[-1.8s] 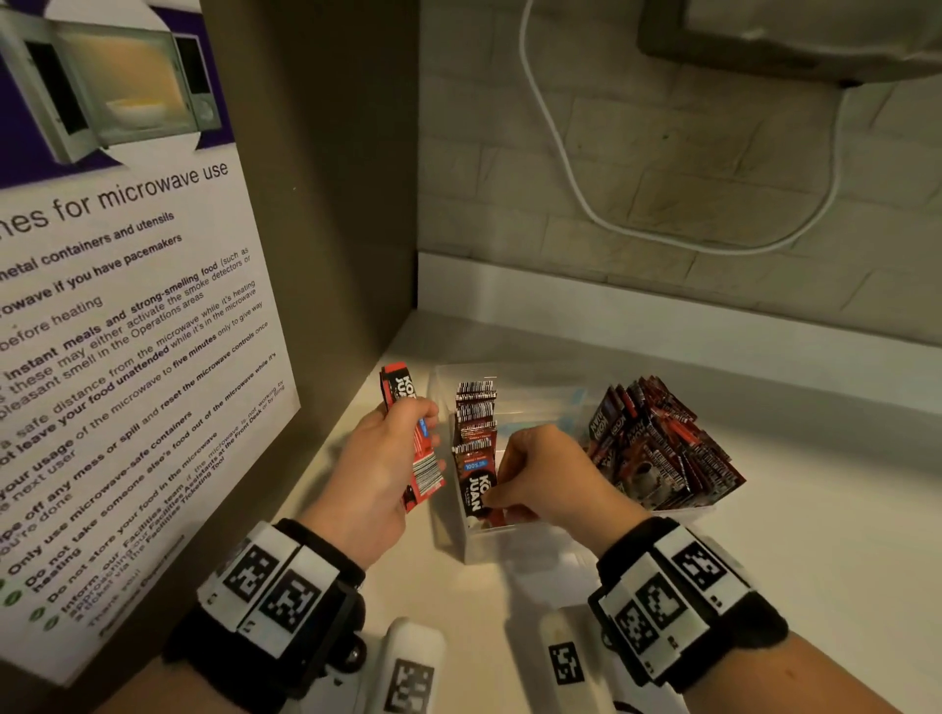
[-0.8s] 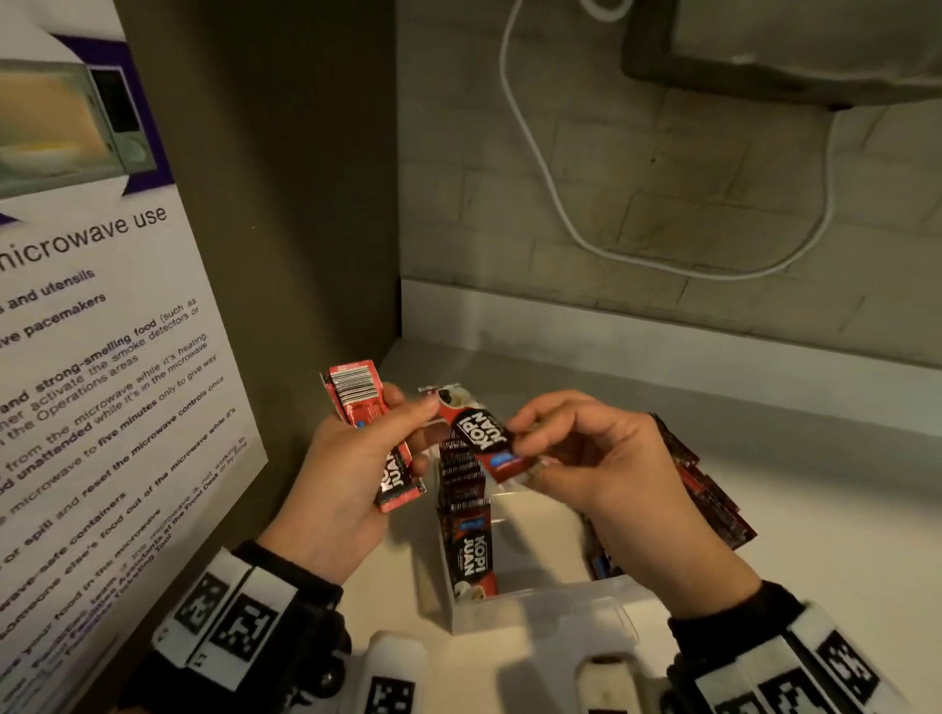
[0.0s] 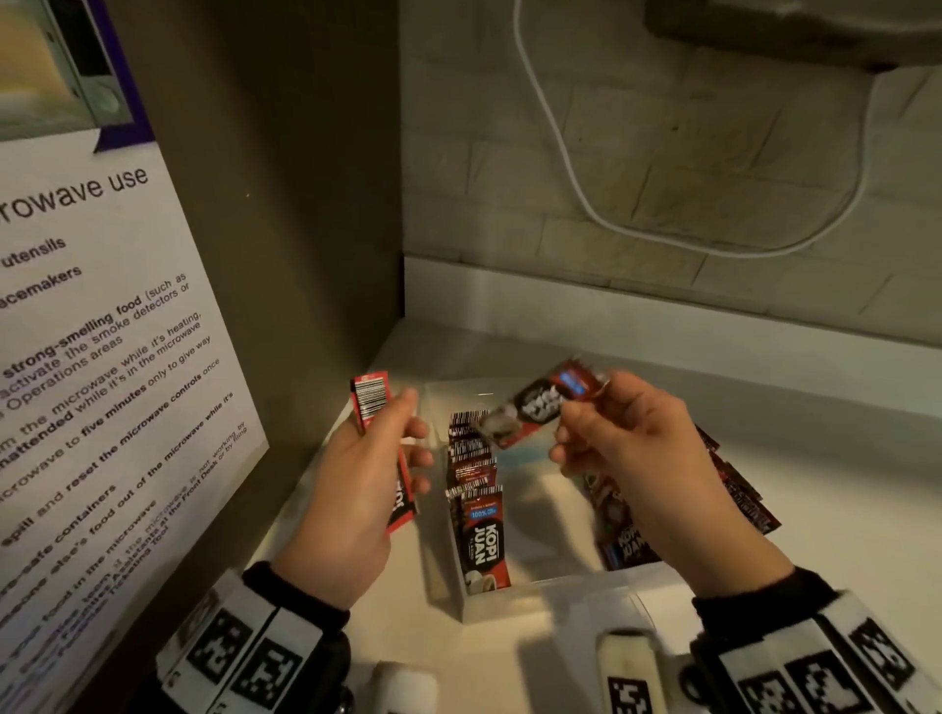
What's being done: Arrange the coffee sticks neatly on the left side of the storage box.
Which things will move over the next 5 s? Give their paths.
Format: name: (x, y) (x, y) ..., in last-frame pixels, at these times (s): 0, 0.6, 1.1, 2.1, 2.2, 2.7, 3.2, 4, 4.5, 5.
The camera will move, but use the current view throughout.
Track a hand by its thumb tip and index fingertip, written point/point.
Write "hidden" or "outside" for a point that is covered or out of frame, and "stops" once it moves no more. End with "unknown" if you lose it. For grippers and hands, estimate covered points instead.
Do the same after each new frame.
red and black coffee stick: (540, 402) (490, 492) (487, 544) hidden hidden (488, 513) (483, 522) (483, 522) (483, 522) hidden
red and black coffee stick: (384, 449) (401, 500) (410, 497) (450, 472) (449, 471) (375, 443) (443, 402) (531, 428) (509, 530) (482, 537)
red and black coffee stick: hidden hidden hidden hidden hidden hidden (388, 411) (439, 397) (384, 456) (397, 469)
left hand: (419, 391)/(427, 413) (436, 438)/(449, 448) (439, 442)/(469, 449) (480, 421)/(491, 420) (476, 419)/(492, 420) (376, 374)/(388, 405) (441, 357)/(468, 345) (519, 386)/(514, 366) (418, 398)/(417, 437) (383, 386)/(416, 440)
right hand: (564, 411)/(556, 407) (505, 484)/(513, 501) (477, 595)/(486, 533) (460, 531)/(464, 473) (462, 534)/(464, 475) (462, 557)/(474, 479) (501, 406)/(509, 367) (527, 415)/(537, 405) (526, 535)/(536, 532) (498, 534)/(517, 517)

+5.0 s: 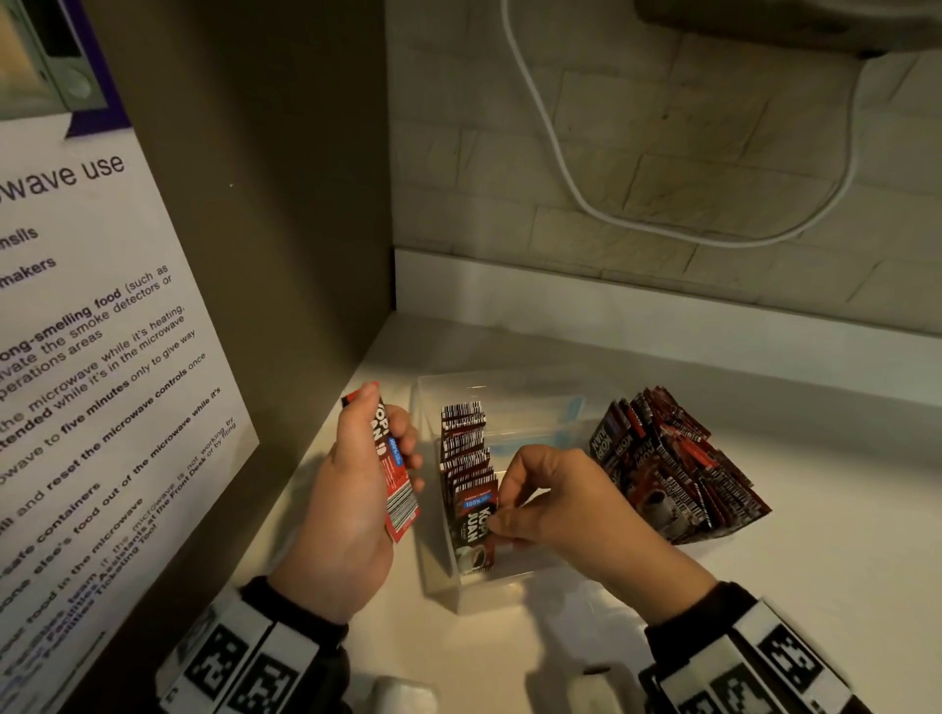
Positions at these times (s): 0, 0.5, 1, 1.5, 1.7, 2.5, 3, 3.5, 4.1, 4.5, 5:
red and black coffee stick: (387, 464) (458, 400) (532, 440) (473, 528) (474, 529) (481, 541) (481, 535) stops
bunch of red coffee sticks: hidden hidden hidden hidden hidden hidden hidden (642, 471) (627, 456) (627, 453) (618, 453)
left hand: (370, 380)/(405, 434) (464, 411)/(467, 372) (452, 456)/(437, 383) (468, 540)/(441, 410) (460, 536)/(438, 407) (479, 490)/(438, 354) (723, 538)/(599, 386) (684, 538)/(602, 438) (673, 514)/(615, 450) (647, 492)/(621, 446) (655, 498)/(631, 451)
right hand: (490, 527)/(509, 509) (495, 441)/(507, 424) (531, 472)/(540, 465) (487, 559)/(500, 541) (476, 566)/(488, 475) (550, 500)/(531, 402) (736, 583)/(671, 370) (682, 570)/(613, 384) (652, 530)/(616, 387) (647, 521)/(607, 400) (650, 516)/(611, 421)

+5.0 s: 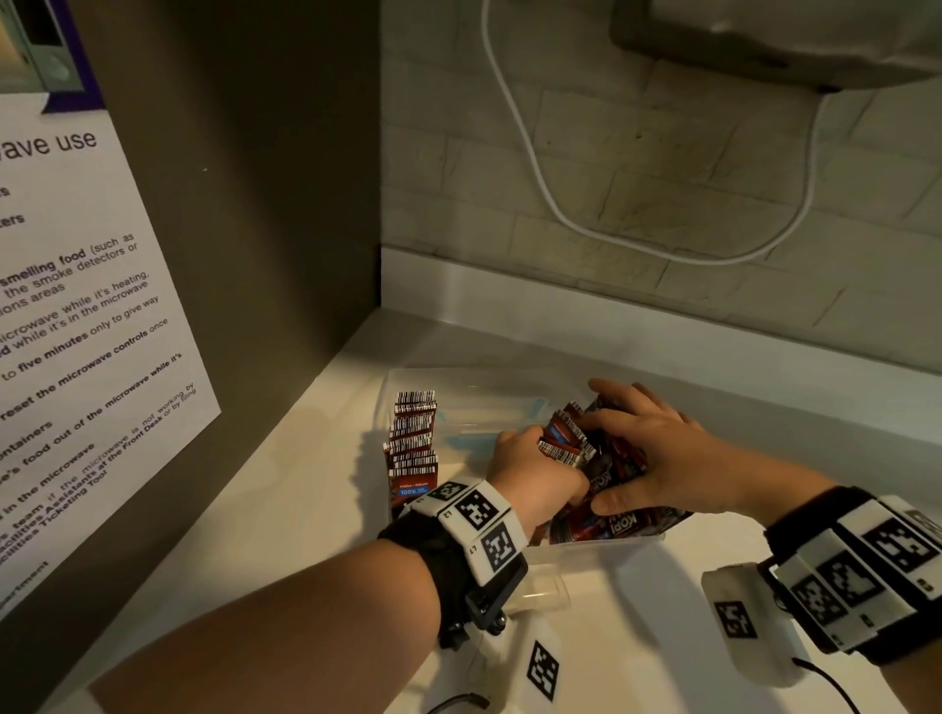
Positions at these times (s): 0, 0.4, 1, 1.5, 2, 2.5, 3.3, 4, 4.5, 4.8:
bunch of red coffee sticks: (567, 449) (570, 447) (550, 445) (533, 370) (499, 336) (431, 340) (345, 295) (310, 348) (315, 370) (317, 371)
red and black coffee stick: hidden hidden hidden hidden hidden (451, 376) (498, 323) (473, 420) (462, 429) (454, 425)
left hand: (593, 492)/(581, 449) (601, 486)/(598, 449) (579, 478)/(574, 446) (584, 363)/(581, 362) (537, 322)/(541, 311) (486, 326)/(509, 330) (428, 332)/(403, 309) (385, 347)/(358, 343) (376, 363)/(357, 359) (379, 364)/(357, 361)
right hand: (585, 507)/(563, 418) (578, 504)/(560, 421) (580, 495)/(563, 403) (541, 441)/(554, 378) (497, 368)/(494, 349) (431, 379)/(412, 348) (496, 328)/(516, 311) (484, 428)/(494, 421) (461, 440)/(466, 442) (446, 431)/(467, 442)

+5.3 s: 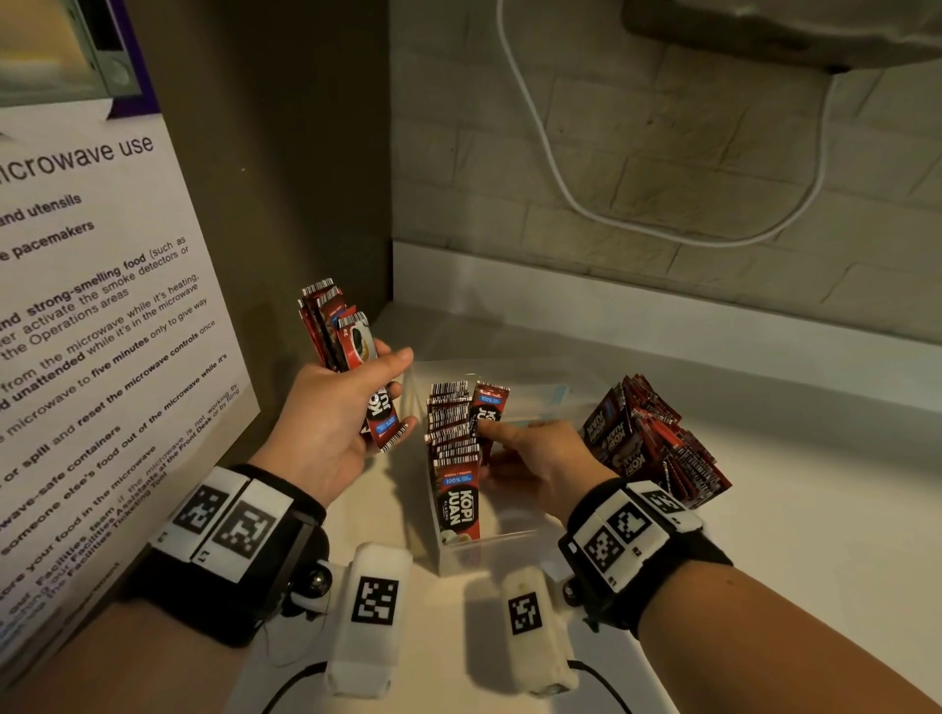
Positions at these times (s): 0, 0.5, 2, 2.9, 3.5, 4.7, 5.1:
bunch of red coffee sticks: (356, 364) (358, 364) (360, 347) (449, 335) (340, 326) (363, 360) (370, 362)
red and black coffee stick: hidden hidden (386, 355) (529, 351) (502, 426) (491, 415) (491, 415)
left hand: (412, 348)/(395, 349) (418, 351)/(399, 350) (398, 343)/(408, 331) (516, 376)/(498, 343) (381, 285)/(376, 301) (404, 345)/(404, 347) (411, 348)/(410, 349)
right hand: (473, 431)/(488, 442) (478, 419)/(486, 432) (514, 356)/(519, 392) (537, 343)/(542, 336) (515, 432)/(518, 427) (480, 418)/(512, 423) (472, 421)/(509, 419)

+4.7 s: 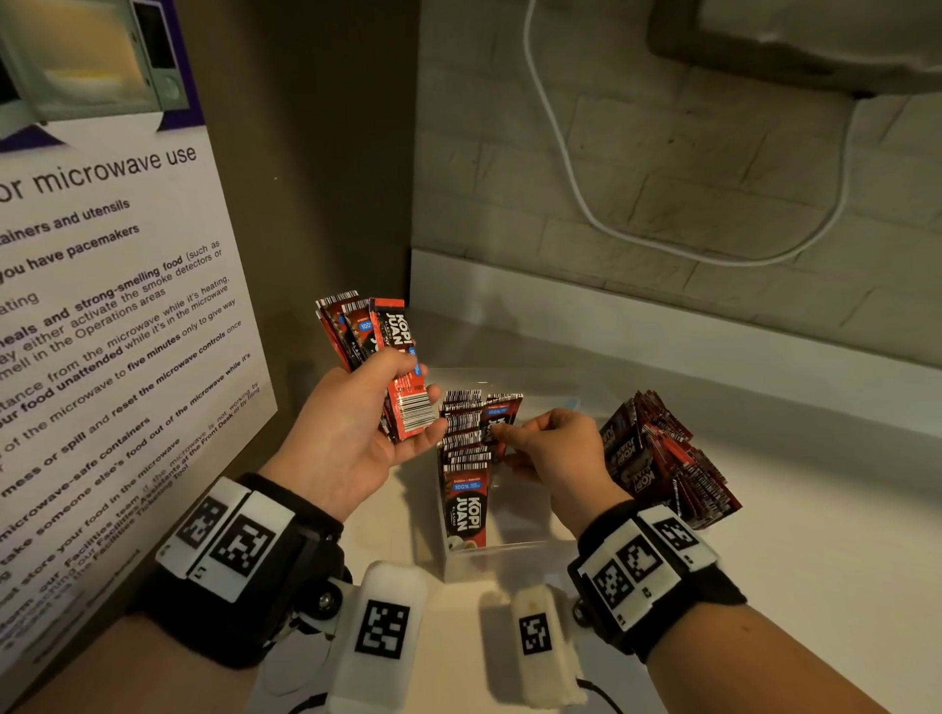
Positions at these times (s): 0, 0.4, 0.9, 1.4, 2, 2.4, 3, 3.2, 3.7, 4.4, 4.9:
bunch of red coffee sticks: (380, 365) (386, 367) (388, 366) (405, 368) (421, 368) (412, 367) (408, 370) (409, 370) (410, 370) (422, 372) (413, 365)
red and black coffee stick: (502, 424) (502, 424) (503, 423) (504, 448) (507, 468) (508, 431) (499, 424) (499, 425) (499, 419) (500, 429) (500, 429)
red and black coffee stick: hidden hidden hidden hidden hidden hidden hidden hidden hidden (459, 376) (544, 364)
left hand: (420, 352)/(420, 354) (427, 356)/(426, 356) (430, 357)/(430, 358) (450, 361)/(450, 358) (474, 362)/(469, 362) (464, 359)/(458, 358) (458, 364)/(455, 360) (460, 364)/(456, 362) (462, 365)/(458, 364) (476, 375)/(471, 361) (473, 336)/(473, 350)
right hand: (490, 427)/(522, 433) (483, 429)/(519, 430) (488, 427)/(522, 429) (533, 385)/(559, 401) (501, 484)/(515, 478) (499, 451)/(507, 439) (492, 435)/(502, 446) (492, 435)/(503, 447) (482, 424)/(505, 444) (526, 365)/(538, 387) (564, 401)/(586, 384)

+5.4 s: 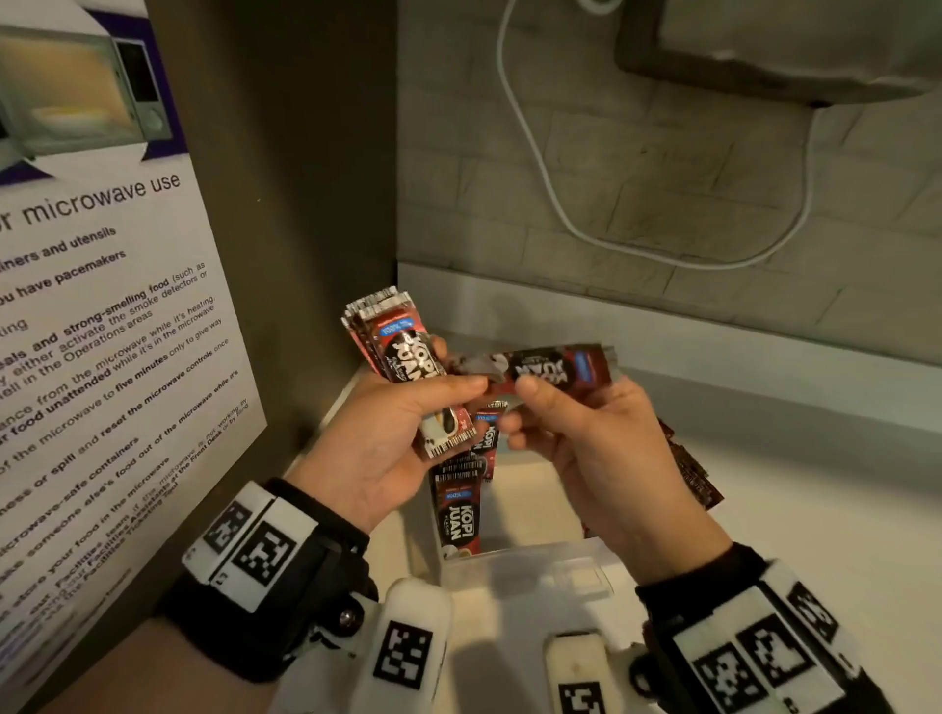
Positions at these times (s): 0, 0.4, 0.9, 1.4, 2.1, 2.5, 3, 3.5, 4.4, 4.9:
bunch of red coffee sticks: (409, 371) (361, 371) (369, 382) (375, 382) (413, 381) (393, 381) (384, 386) (390, 389) (399, 388) (453, 382)
red and black coffee stick: (542, 369) (533, 421) (497, 440) (490, 437) (486, 443) hidden hidden hidden hidden hidden
red and black coffee stick: hidden hidden hidden hidden (447, 387) (510, 371) (498, 442) (500, 449) (493, 440) hidden
left hand: (483, 387)/(454, 348) (418, 340)/(407, 354) (429, 354)/(413, 366) (433, 358)/(416, 368) (478, 373)/(478, 362) (449, 341)/(441, 366) (432, 346)/(424, 369) (439, 351)/(432, 372) (419, 348)/(441, 374) (493, 369)/(492, 360)
right hand: (515, 395)/(507, 365) (535, 443)/(532, 425) (496, 459)/(506, 454) (487, 458)/(504, 455) (463, 395)/(472, 392) (512, 399)/(512, 391) (511, 470)/(514, 456) (489, 478)/(511, 464) (494, 428)/(526, 441) (468, 431)/(473, 411)

